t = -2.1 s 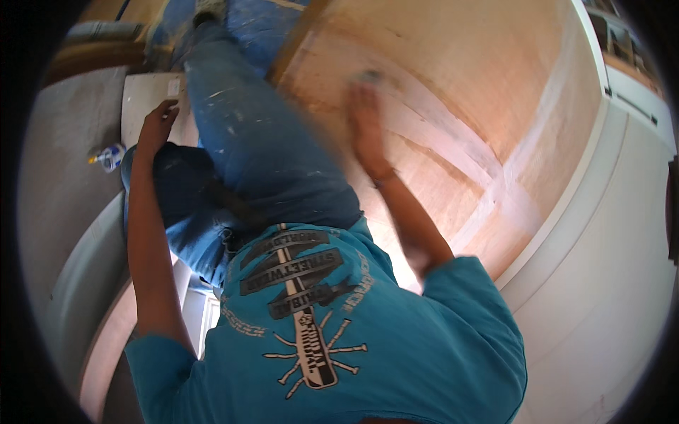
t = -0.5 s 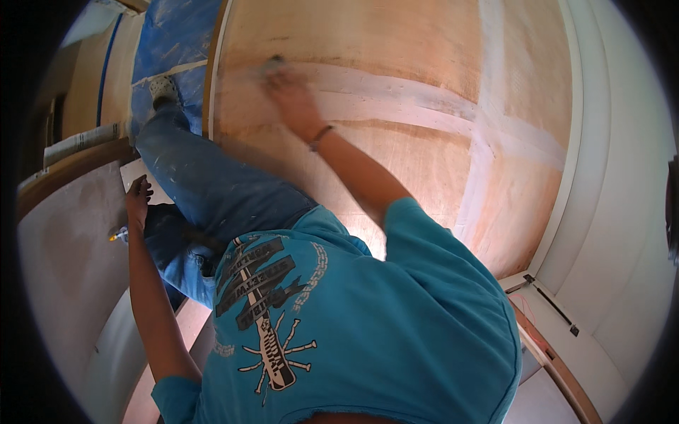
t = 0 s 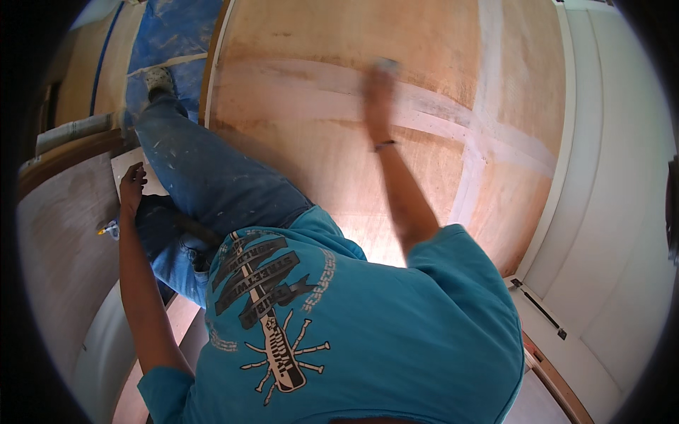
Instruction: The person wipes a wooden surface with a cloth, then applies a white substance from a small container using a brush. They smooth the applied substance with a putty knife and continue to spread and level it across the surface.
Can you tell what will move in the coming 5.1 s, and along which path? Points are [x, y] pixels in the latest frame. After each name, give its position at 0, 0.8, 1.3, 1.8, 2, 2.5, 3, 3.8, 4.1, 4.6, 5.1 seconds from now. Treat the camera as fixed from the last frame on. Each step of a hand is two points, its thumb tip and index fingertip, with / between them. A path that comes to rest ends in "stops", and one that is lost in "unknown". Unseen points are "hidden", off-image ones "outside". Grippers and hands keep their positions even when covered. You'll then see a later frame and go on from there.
folded gray sandpaper: [384, 69] [296, 54] [436, 96] [415, 83] [347, 59] [398, 78] [398, 76] [341, 60] [342, 59] [282, 55] [275, 57]
right hand: [374, 95]/[379, 73] [299, 84]/[295, 61] [421, 113]/[418, 93] [408, 104]/[397, 85] [352, 89]/[333, 73] [400, 99]/[384, 81] [406, 102]/[383, 82] [349, 86]/[326, 73] [351, 83]/[339, 65] [293, 84]/[279, 68] [281, 85]/[271, 65]

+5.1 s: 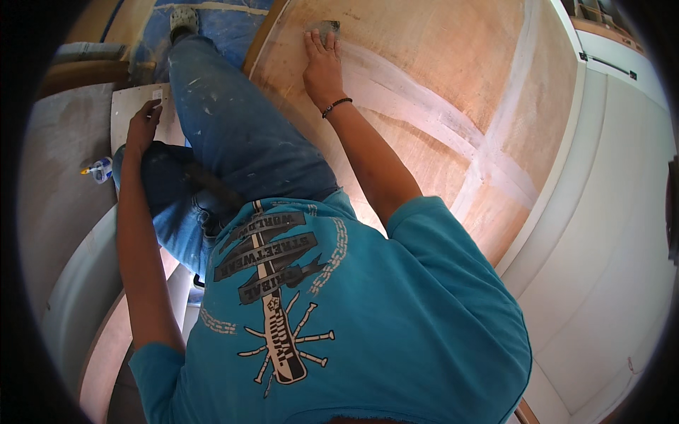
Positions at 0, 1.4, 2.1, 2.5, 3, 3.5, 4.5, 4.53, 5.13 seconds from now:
folded gray sandpaper: [324, 32] [470, 117] [433, 81] [468, 104] [456, 105] [461, 107] [452, 120] [468, 131] [480, 140]
left hand: [158, 109]/[157, 103] [156, 111]/[156, 104] [155, 112]/[155, 105] [154, 115]/[154, 107] [155, 114]/[155, 107] [159, 112]/[158, 105] [110, 136]/[105, 129] [99, 149]/[92, 143] [115, 200]/[112, 201]
right hand: [322, 61]/[317, 39] [447, 113]/[451, 100] [409, 94]/[416, 74] [444, 113]/[450, 84] [442, 117]/[441, 92] [439, 109]/[443, 93] [435, 118]/[443, 103] [451, 127]/[459, 115] [468, 140]/[476, 125]

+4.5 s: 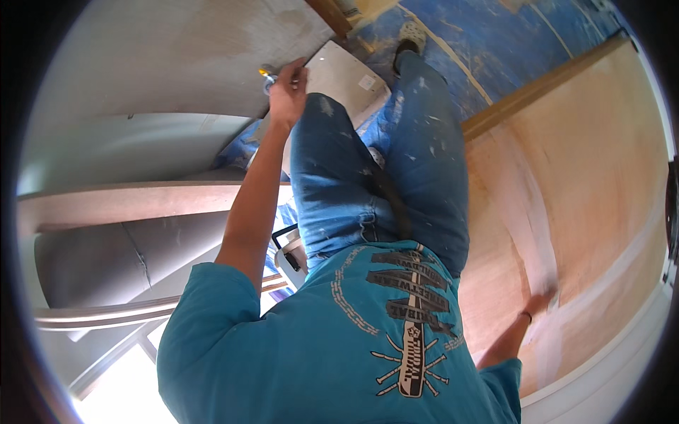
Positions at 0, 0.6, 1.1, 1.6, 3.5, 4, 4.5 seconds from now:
folded gray sandpaper: [553, 295] [555, 308] [569, 279] [542, 271] [512, 222] [524, 245] [535, 294]
left hand: [306, 70]/[302, 60] [264, 111]/[259, 109] [282, 32]/[276, 24] [559, 275]/[558, 261] [489, 230]/[506, 239] [501, 251]/[518, 261] [515, 288]/[528, 296]
right hand: [544, 282]/[556, 277] [548, 302]/[561, 294] [568, 276]/[575, 273] [551, 282]/[557, 270] unknown

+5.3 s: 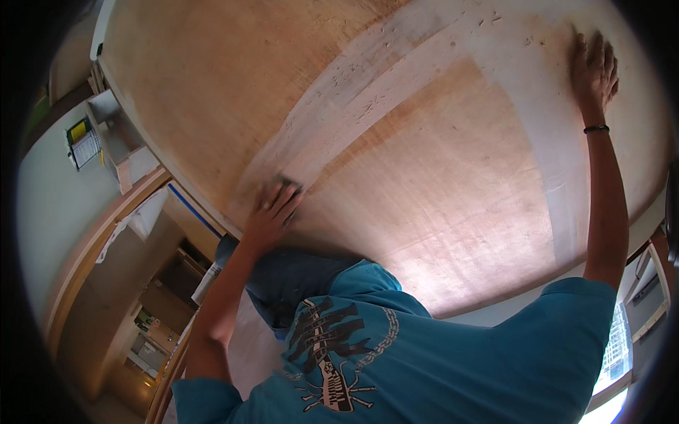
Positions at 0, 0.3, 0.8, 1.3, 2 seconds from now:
folded gray sandpaper: [284, 191] [455, 8] outside [230, 10] [413, 69]
left hand: [300, 215]/[306, 189] [449, 71]/[464, 37] outside [285, 20]/outside [414, 127]/[431, 91]

